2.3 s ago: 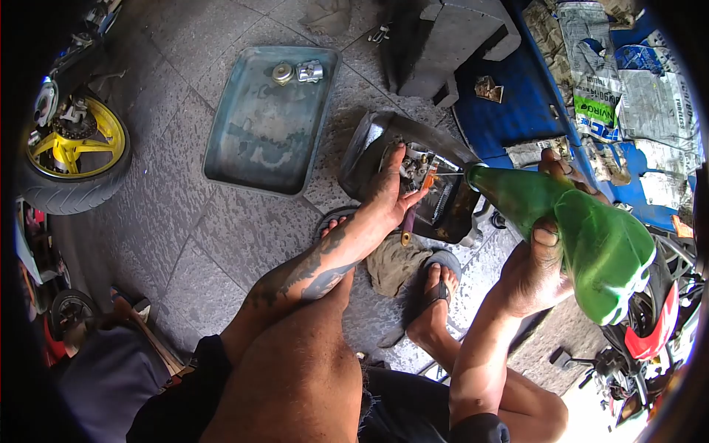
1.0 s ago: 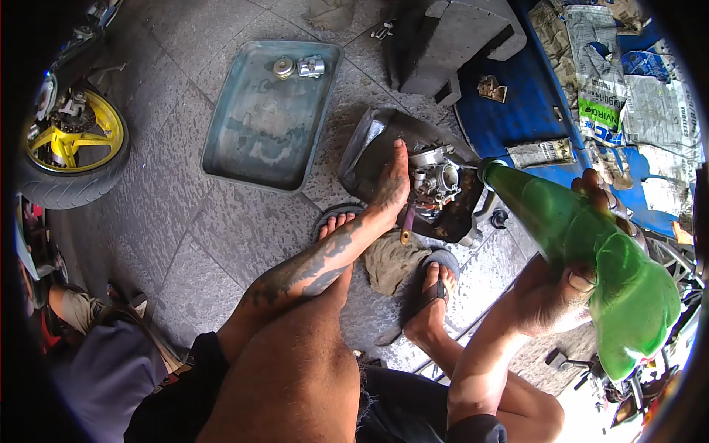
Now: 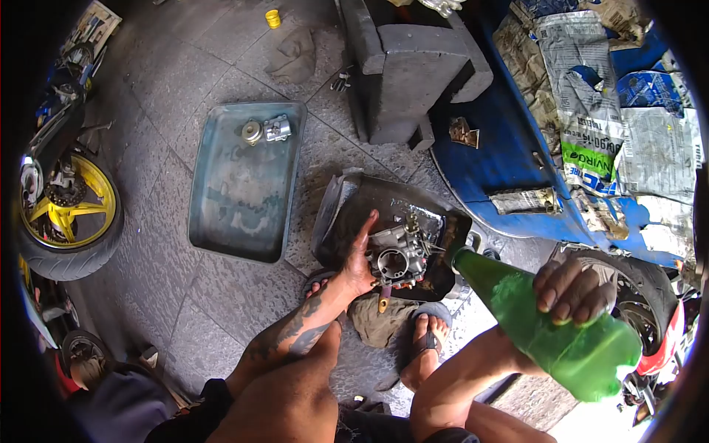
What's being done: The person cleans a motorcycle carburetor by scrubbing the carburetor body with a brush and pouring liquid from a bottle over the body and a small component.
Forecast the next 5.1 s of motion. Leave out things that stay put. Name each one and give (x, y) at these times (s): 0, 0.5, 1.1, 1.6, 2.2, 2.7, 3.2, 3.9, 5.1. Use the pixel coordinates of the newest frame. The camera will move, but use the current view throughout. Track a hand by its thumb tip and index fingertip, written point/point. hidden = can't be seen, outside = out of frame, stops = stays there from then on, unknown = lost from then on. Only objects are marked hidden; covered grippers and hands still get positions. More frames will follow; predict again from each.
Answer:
metal carburetor body: (399, 254) (398, 237) (398, 230) (391, 232) (393, 219) (395, 224) (385, 223) (381, 217) (386, 221)
green plastic bottle: (551, 324) (540, 286) (536, 287) (537, 284) (543, 299) (540, 298) (544, 313) (532, 303) (526, 300)
left hand: (369, 212)/(411, 228) (370, 202)/(407, 215) (377, 214)/(406, 210) (369, 214)/(398, 214) (359, 198)/(407, 202) (360, 210)/(414, 214) (345, 213)/(402, 218) (346, 211)/(383, 210) (360, 210)/(388, 212)
right hand: (608, 337)/(579, 321) (587, 286)/(557, 261) (576, 293)/(558, 276) (575, 292)/(557, 274) (584, 302)/(559, 284) (577, 311)/(568, 276) (583, 323)/(561, 298) (574, 310)/(552, 289) (570, 307)/(545, 287)

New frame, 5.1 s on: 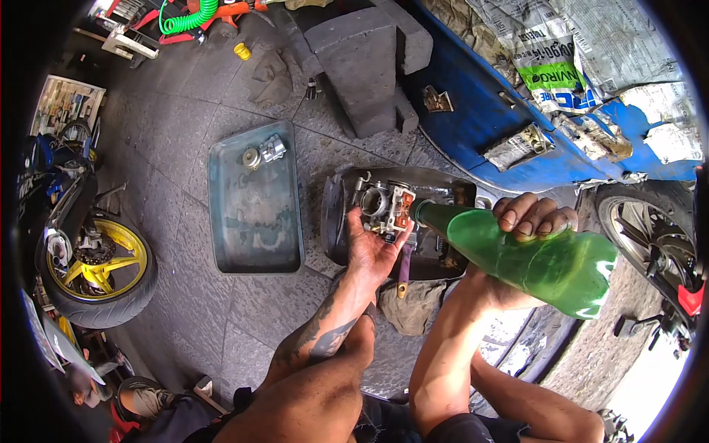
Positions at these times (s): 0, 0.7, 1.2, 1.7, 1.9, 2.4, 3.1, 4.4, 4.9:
metal carburetor body: (385, 207) (384, 206) (380, 201) (388, 204) (395, 208) (401, 206) (395, 213) (397, 202) (408, 210)
green plastic bottle: (521, 253) (514, 262) (529, 256) (515, 281) (510, 285) (513, 284) (539, 286) (506, 307) (499, 312)
left hand: (356, 203)/(387, 198) (358, 203)/(384, 197) (363, 201)/(354, 204) (382, 199)/(363, 202) (373, 197)/(380, 197) (370, 203)/(404, 197) (350, 196)/(404, 191) (408, 209)/(386, 191) (413, 233)/(400, 191)
right hand: (575, 251)/(542, 232) (560, 259)/(525, 243) (586, 261)/(551, 221) (581, 261)/(526, 257) (582, 259)/(525, 266) (582, 270)/(530, 268) (600, 289)/(571, 282) (590, 292)/(526, 300) (591, 287)/(517, 302)

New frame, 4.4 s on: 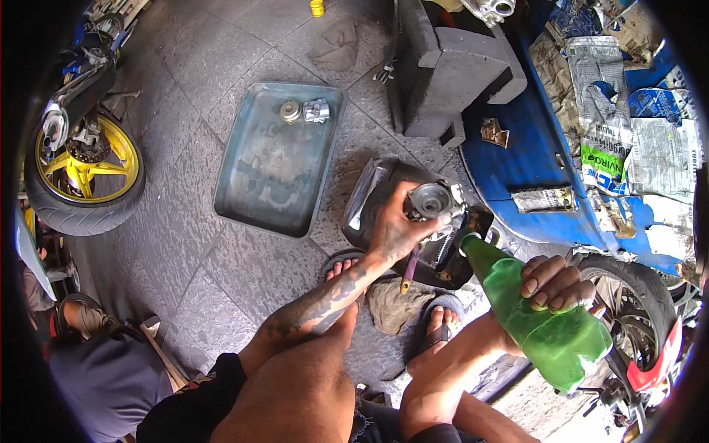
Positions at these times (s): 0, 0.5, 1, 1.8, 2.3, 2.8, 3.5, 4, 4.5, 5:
metal carburetor body: (434, 206) (443, 217) (435, 218) (430, 209) (437, 210) (436, 207) (421, 220) (415, 214) (414, 206) (417, 206)
green plastic bottle: (537, 313) (537, 314) (556, 310) (537, 312) (549, 307) (548, 307) (552, 323) (560, 326) (542, 326) (539, 308)
left hand: (443, 216)/(427, 193) (437, 238)/(445, 198) (417, 193)/(430, 189) (411, 188)/(416, 187) (438, 228)/(436, 186) (445, 218)/(431, 179) (396, 192)/(433, 191) (391, 191)/(442, 193) (393, 192)/(432, 187) (394, 194)/(431, 194)
right hand: (597, 313)/(554, 310) (601, 308)/(554, 308) (611, 316)/(575, 306) (602, 304)/(554, 305) (615, 300)/(569, 301) (608, 302)/(567, 295) (625, 309)/(577, 321) (631, 320)/(587, 330) (618, 312)/(564, 326) (591, 308)/(555, 299)

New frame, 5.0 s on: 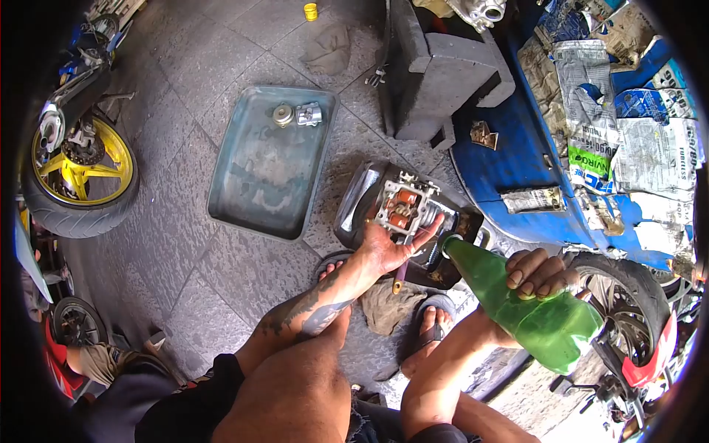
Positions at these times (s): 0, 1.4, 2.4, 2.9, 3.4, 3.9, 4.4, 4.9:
metal carburetor body: (408, 207) (446, 233) (417, 220) (419, 215) (422, 216) (414, 222) (422, 237) (398, 211)
green plastic bottle: (527, 303) (563, 314) (541, 309) (545, 311) (547, 310) (532, 289) (511, 287) (562, 297)
left hand: (385, 196)/(421, 195) (436, 256)/(464, 213) (391, 198)/(430, 197) (399, 197)/(438, 196) (400, 198)/(437, 198) (397, 200)/(434, 199) (407, 208)/(453, 213) (380, 193)/(422, 196)
right hand: (579, 303)/(544, 295) (619, 313)/(579, 310) (592, 307)/(559, 302) (599, 307)/(563, 303) (593, 316)/(562, 302) (580, 294)/(563, 282) (535, 326)/(533, 278) (577, 289)/(572, 285)

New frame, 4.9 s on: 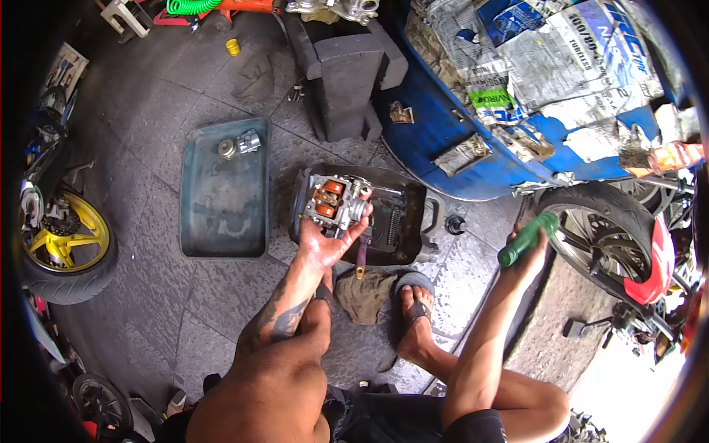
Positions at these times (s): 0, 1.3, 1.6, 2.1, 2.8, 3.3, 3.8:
metal carburetor body: (337, 203) (332, 208) (336, 207) (343, 211) (351, 221) (400, 194) (379, 215)
green plastic bottle: (527, 239) (492, 269) (493, 269) (506, 278) stops
left hand: (317, 191)/(355, 183) (319, 198)/(345, 187) (318, 198)/(344, 186) (323, 196)/(339, 187) (337, 193)/(341, 182) (291, 182)/(316, 173) (312, 189)/(322, 182)
right hand: (541, 227)/(537, 226) (503, 285)/(501, 253) (504, 285)/(504, 251) (418, 245)/(428, 206) (373, 234)/(375, 190) (414, 213)/(428, 169) (394, 231)/(405, 190)

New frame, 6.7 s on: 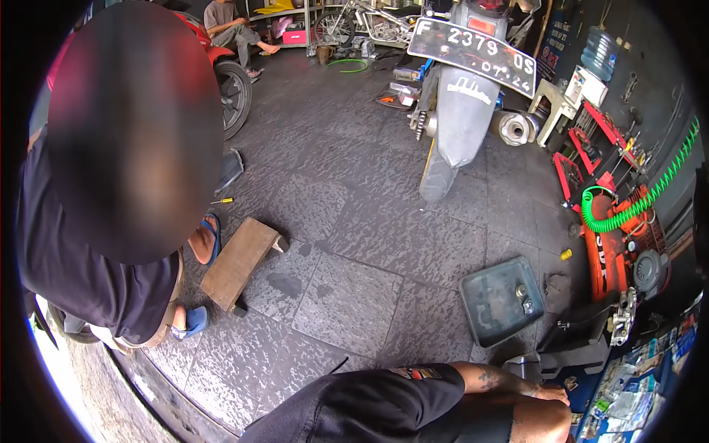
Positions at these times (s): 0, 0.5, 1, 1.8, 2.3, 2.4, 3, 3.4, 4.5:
black round diaphragm slide: outside outside outside outside outside outside (523, 442) (533, 434) (536, 426)
left hand: (559, 399)/(539, 403) (580, 387)/(565, 390) (591, 300)/(573, 314) (571, 418)/(555, 422) (548, 417)/(538, 423) (548, 414)/(540, 420) (548, 423)/(541, 428) (543, 429)/(539, 430) (536, 430)/(542, 426)
right hand: (559, 442)/outside (583, 432)/(583, 435) unknown

